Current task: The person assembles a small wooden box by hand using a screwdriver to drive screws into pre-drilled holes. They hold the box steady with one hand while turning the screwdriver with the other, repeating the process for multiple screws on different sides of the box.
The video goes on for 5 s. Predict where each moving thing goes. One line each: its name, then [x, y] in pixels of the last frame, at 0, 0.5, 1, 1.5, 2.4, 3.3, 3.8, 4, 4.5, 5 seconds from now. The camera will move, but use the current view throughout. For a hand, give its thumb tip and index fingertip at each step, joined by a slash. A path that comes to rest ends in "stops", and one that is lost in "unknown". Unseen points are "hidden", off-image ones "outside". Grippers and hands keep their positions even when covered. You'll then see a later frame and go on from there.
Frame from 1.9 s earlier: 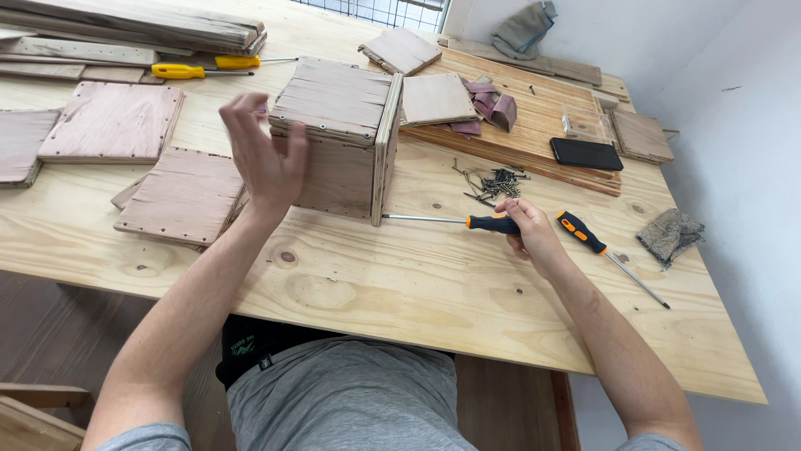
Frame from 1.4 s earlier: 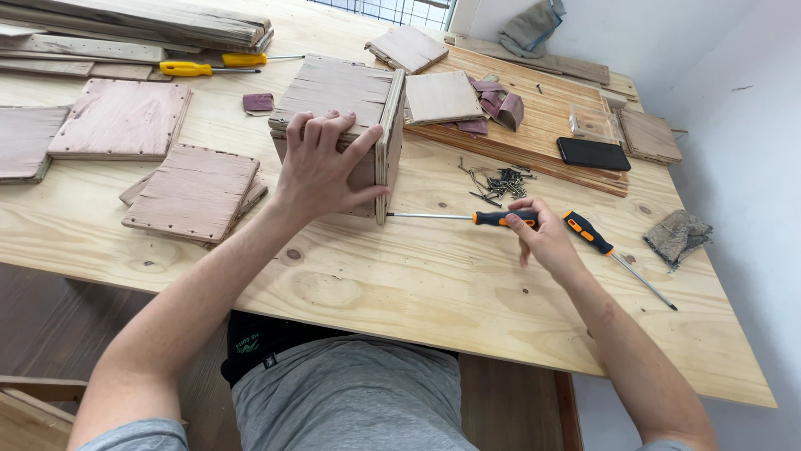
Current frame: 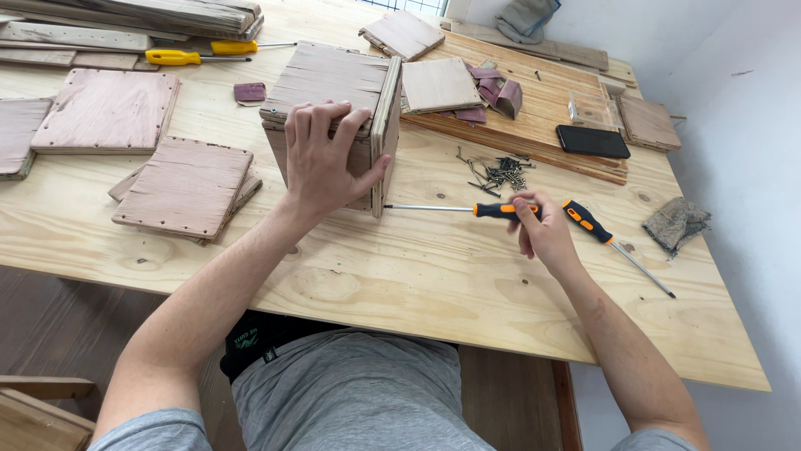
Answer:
left hand: [386, 155]/[366, 112] [384, 156]/[361, 112] [385, 157]/[362, 112] [385, 157]/[362, 113] [385, 156]/[362, 112] [386, 155]/[363, 112] [385, 157]/[362, 114] [387, 157]/[364, 113] [398, 174]/[407, 157] [390, 209]/[388, 201]
right hand: [520, 199]/[511, 199] [512, 211]/[509, 202] [513, 208]/[511, 197] [511, 211]/[505, 213] [519, 201]/[512, 198] [512, 218]/[520, 190] [518, 210]/[515, 194] [524, 201]/[512, 194] [519, 205]/[519, 187] [513, 208]/[515, 194]

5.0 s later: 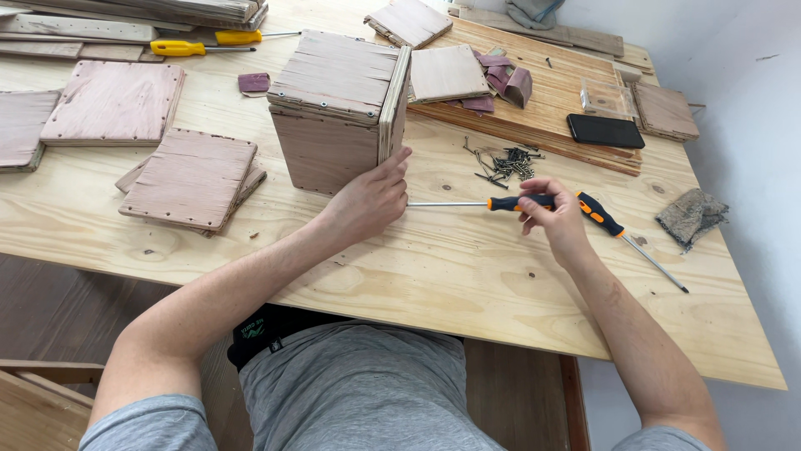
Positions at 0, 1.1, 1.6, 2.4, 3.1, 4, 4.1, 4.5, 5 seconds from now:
black and orange screwdriver: [493, 204] [498, 188] [488, 199] [482, 208] [486, 200] [488, 198] [488, 193] [488, 197] [485, 200]
left hand: [394, 201]/[392, 193] [376, 105]/[357, 85] [393, 163]/[354, 95] [393, 169]/[351, 92] [392, 167]/[346, 94] stops
right hand: [520, 200]/[523, 185] [532, 186]/[532, 184] [521, 195]/[521, 195] [516, 195]/[507, 199] [512, 203]/[516, 192] [525, 195]/[518, 191] [529, 197]/[524, 185] [520, 202]/[520, 189] [519, 205]/[513, 197]

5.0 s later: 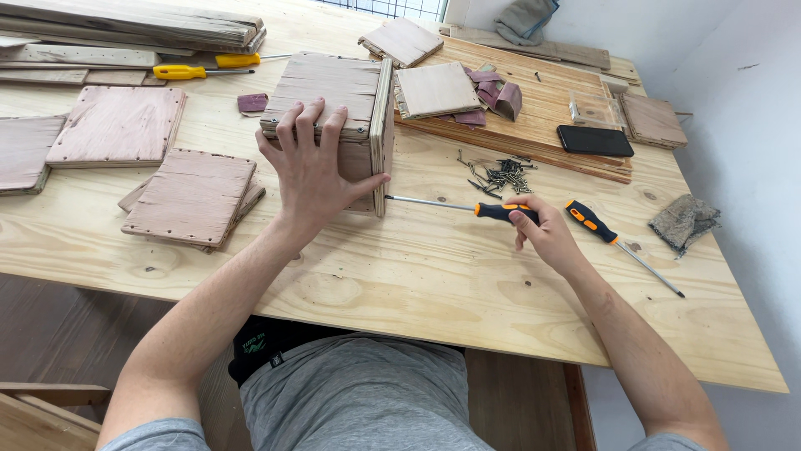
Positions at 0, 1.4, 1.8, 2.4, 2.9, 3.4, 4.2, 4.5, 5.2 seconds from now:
left hand: [387, 176]/[343, 111] [385, 173]/[368, 113] stops
right hand: [514, 213]/[507, 205] [513, 204]/[507, 197] [518, 202]/[517, 188] [522, 204]/[521, 189] [517, 205]/[524, 181] [518, 203]/[515, 194] [515, 204]/[523, 185] [515, 200]/[515, 193] [524, 200]/[528, 184]

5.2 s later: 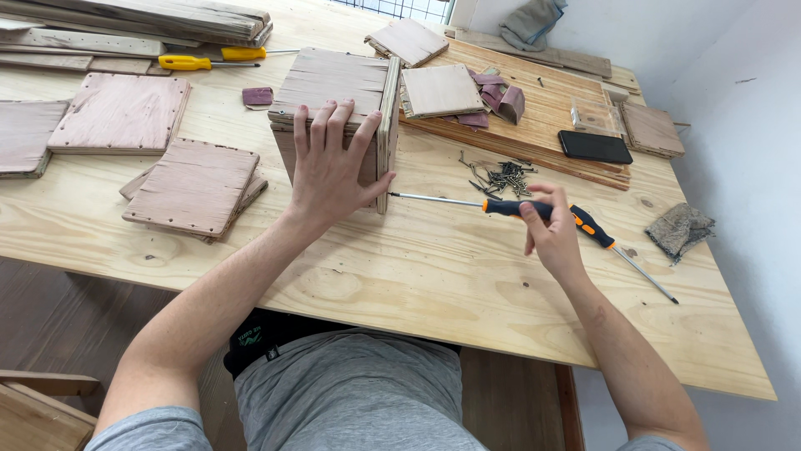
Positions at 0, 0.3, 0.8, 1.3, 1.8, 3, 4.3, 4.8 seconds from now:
black and orange screwdriver: [488, 207] [487, 206] [487, 209] [489, 204] [490, 204] [522, 193] [492, 207] [491, 206]
left hand: [388, 172]/[377, 109] [389, 173]/[379, 111] [389, 172]/[379, 110] [394, 172]/[389, 111] [394, 184]/[402, 155] [389, 192]/[386, 188] [390, 198]/[403, 140] [393, 197]/[401, 141]
right hand: [527, 202]/[531, 187] [518, 207]/[528, 186] [532, 200]/[520, 193] [528, 206]/[524, 189] [524, 217]/[532, 191] [566, 193]/[563, 185] [533, 204]/[530, 203] [532, 204]/[530, 204]

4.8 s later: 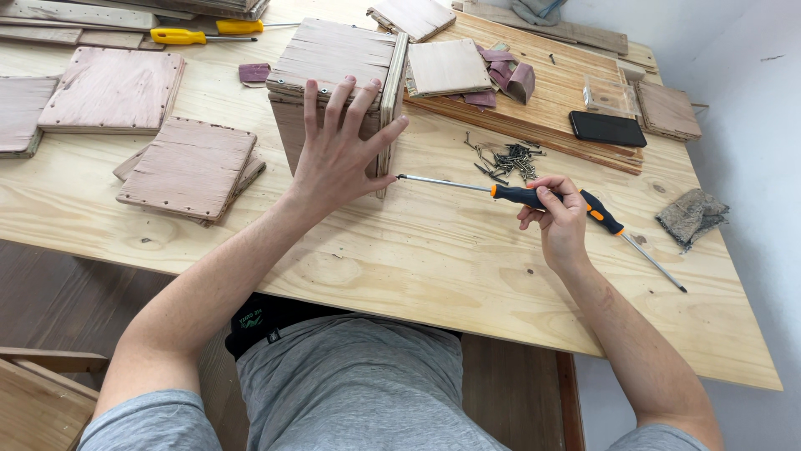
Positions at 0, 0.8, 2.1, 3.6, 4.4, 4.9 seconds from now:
black and orange screwdriver: [497, 190] [496, 192] [494, 193] [502, 191] [568, 150] [499, 178]
left hand: [395, 180]/[403, 120] [401, 178]/[393, 170] [393, 192]/[414, 118] [390, 173]/[402, 140] [477, 169]/[482, 167] [373, 94]/[342, 59]
right hand: [539, 188]/[537, 188] [542, 186]/[537, 187] [536, 182]/[530, 181] [539, 185]/[538, 173] [617, 160]/[615, 157] [546, 179]/[540, 178]

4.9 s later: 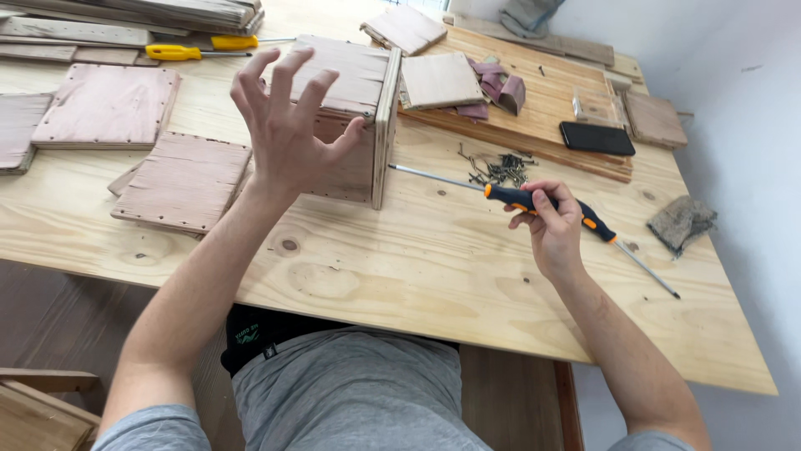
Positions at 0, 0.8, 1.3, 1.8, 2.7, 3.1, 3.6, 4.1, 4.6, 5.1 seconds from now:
left hand: [365, 113]/[334, 79] [385, 151]/[349, 96] [393, 162]/[353, 105] [391, 162]/[354, 103] [389, 162]/[355, 104] [389, 162]/[354, 104] [390, 162]/[354, 104] [389, 161]/[352, 104] [397, 169]/[354, 109] [389, 163]/[354, 105]
right hand: [537, 192]/[531, 191] [530, 193]/[519, 191] [538, 188]/[531, 179] [525, 207]/[524, 200] [523, 207]/[513, 218] [523, 203]/[516, 215] [526, 204]/[517, 205] [518, 216]/[516, 195] [527, 207]/[520, 199] [533, 193]/[520, 211]

